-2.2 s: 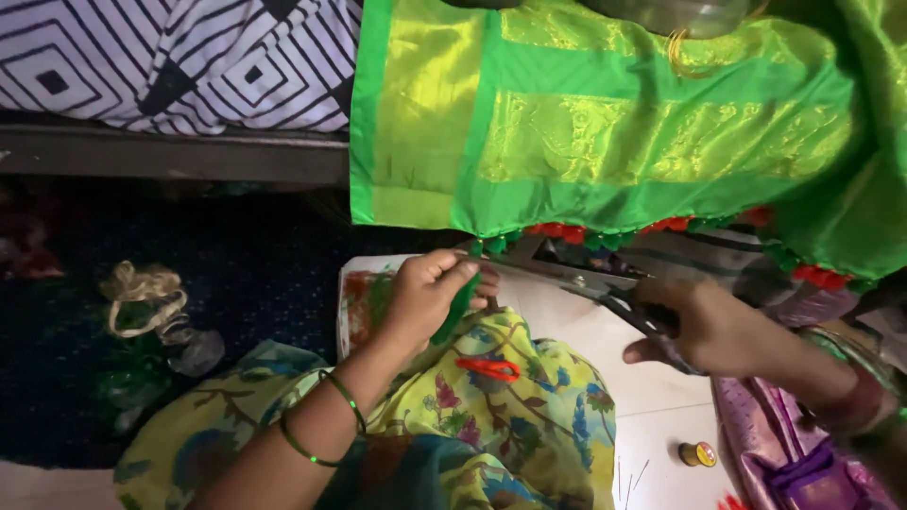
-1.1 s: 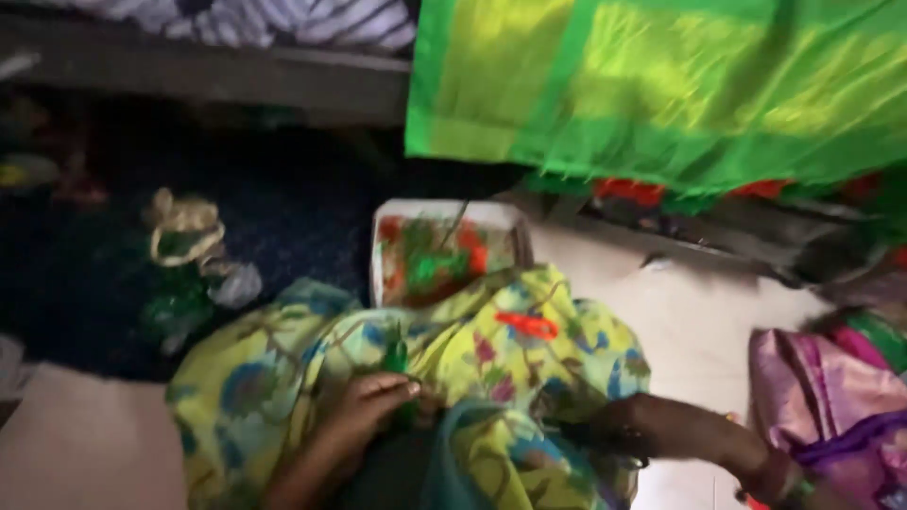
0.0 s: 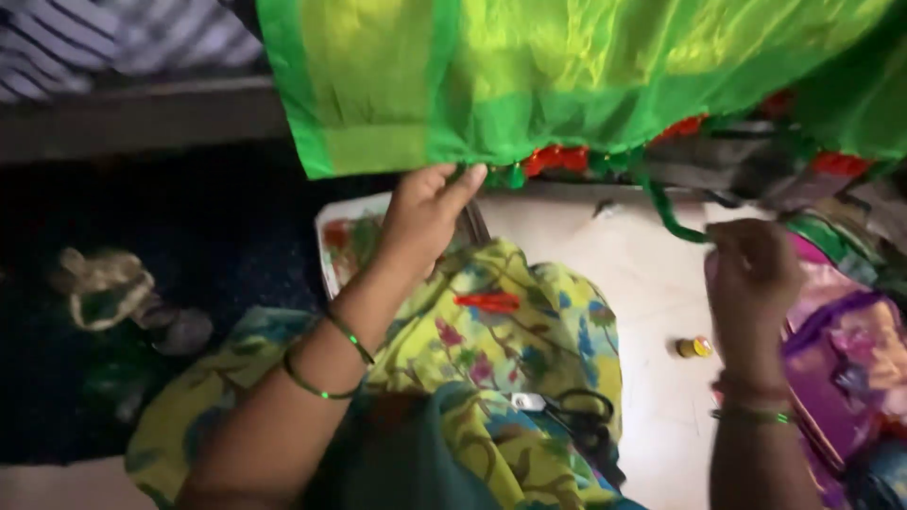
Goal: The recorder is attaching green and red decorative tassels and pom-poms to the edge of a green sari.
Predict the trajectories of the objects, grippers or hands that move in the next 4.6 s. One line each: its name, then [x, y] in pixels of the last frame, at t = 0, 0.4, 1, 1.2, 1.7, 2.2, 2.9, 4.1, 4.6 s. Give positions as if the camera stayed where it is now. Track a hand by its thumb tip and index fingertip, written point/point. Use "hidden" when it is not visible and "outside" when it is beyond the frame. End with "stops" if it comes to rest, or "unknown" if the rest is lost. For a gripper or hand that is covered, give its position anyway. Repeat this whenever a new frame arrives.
green thread bundle: [666, 215] [625, 277] [569, 361] stops
red thread bundle: [488, 302] [488, 302] [515, 285] [523, 250] [449, 240] [442, 236] [431, 229] [436, 253] [401, 247]
green and gold sari: [581, 42] [565, 70] [604, 25] [608, 26] [629, 13] [590, 33] [608, 19] [582, 37] [569, 31]
left hand: [477, 177]/[485, 170] [498, 181]/[501, 166] [424, 152]/[457, 161] [459, 167]/[481, 175] [429, 182]/[438, 166] [429, 215]/[424, 194] [414, 188]/[438, 189] [422, 221]/[424, 203] [415, 201]/[435, 235]
right hand: [713, 239]/[715, 242] [556, 346]/[543, 327] [552, 278]/[545, 274] [540, 257]/[531, 249] [481, 216]/[480, 216] [468, 233]/[453, 222] [596, 271]/[590, 259] [461, 236]/[450, 226] [433, 218]/[429, 215]

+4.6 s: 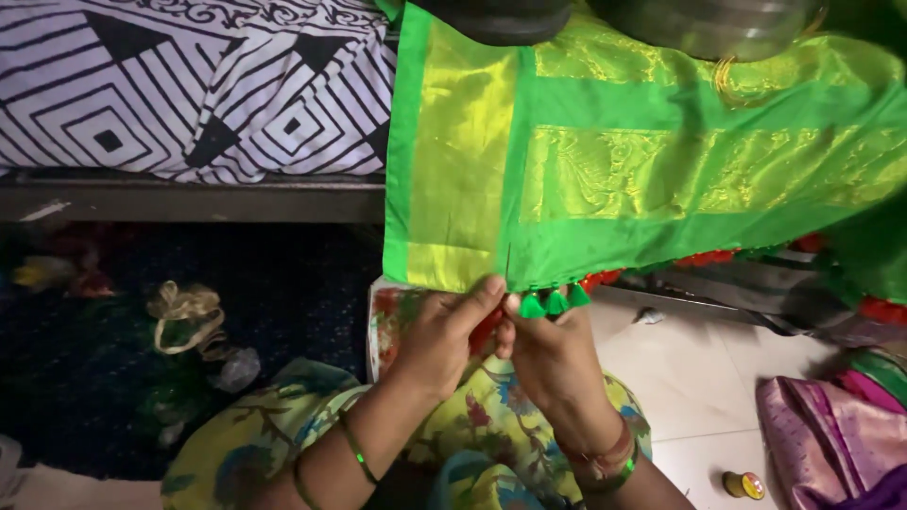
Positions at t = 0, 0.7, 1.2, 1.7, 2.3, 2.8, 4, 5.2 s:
red thread bundle: [486, 330] [500, 315] [508, 289] [518, 313] [492, 306] [504, 294] [474, 254] hidden
green and gold sari: [663, 174] [692, 162] [676, 174] [666, 178] [643, 165] [614, 233] [639, 125] [652, 128]
left hand: [495, 284]/[508, 316] [505, 268]/[523, 279] [494, 271]/[518, 279] [484, 311]/[492, 295] [484, 302]/[498, 305] [502, 264]/[498, 237] [482, 226]/[476, 203] [484, 223]/[473, 187]
right hand: [508, 301]/[505, 298] [534, 284]/[535, 280] [610, 209]/[619, 212] [614, 323]/[610, 316] [511, 269]/[495, 297] [521, 312]/[527, 298] [615, 441]/[627, 412] [646, 444]/[651, 417]

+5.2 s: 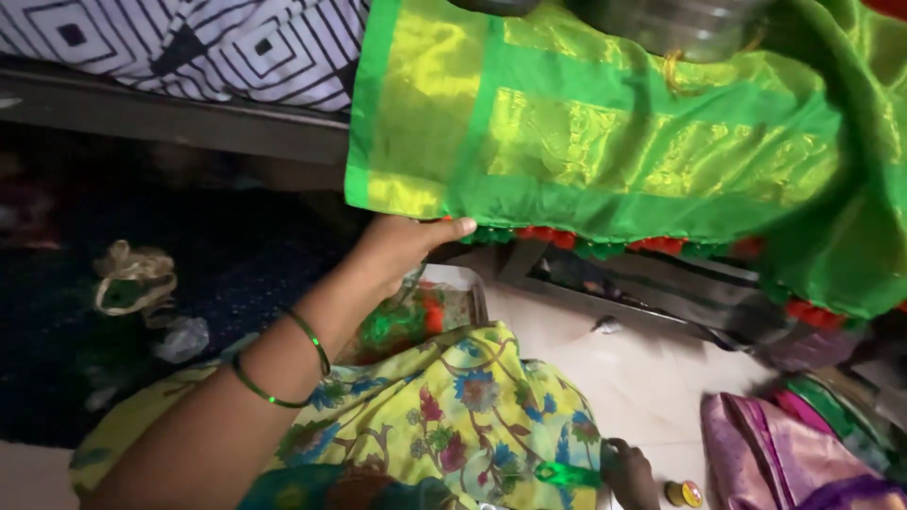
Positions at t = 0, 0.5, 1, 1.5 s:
red thread bundle: hidden [460, 260] [456, 271] [446, 275]
light blue comb: hidden [680, 342] [533, 308] [522, 312]
green and gold sari: [631, 149] [628, 159] [633, 155] [612, 164]
left hand: [466, 223]/[459, 188] [470, 236]/[469, 212] [472, 241]/[478, 255] [464, 246]/[468, 262]
right hand: [601, 468]/[608, 441] [696, 371]/[696, 348] [539, 330]/[500, 294] [513, 328]/[477, 298]

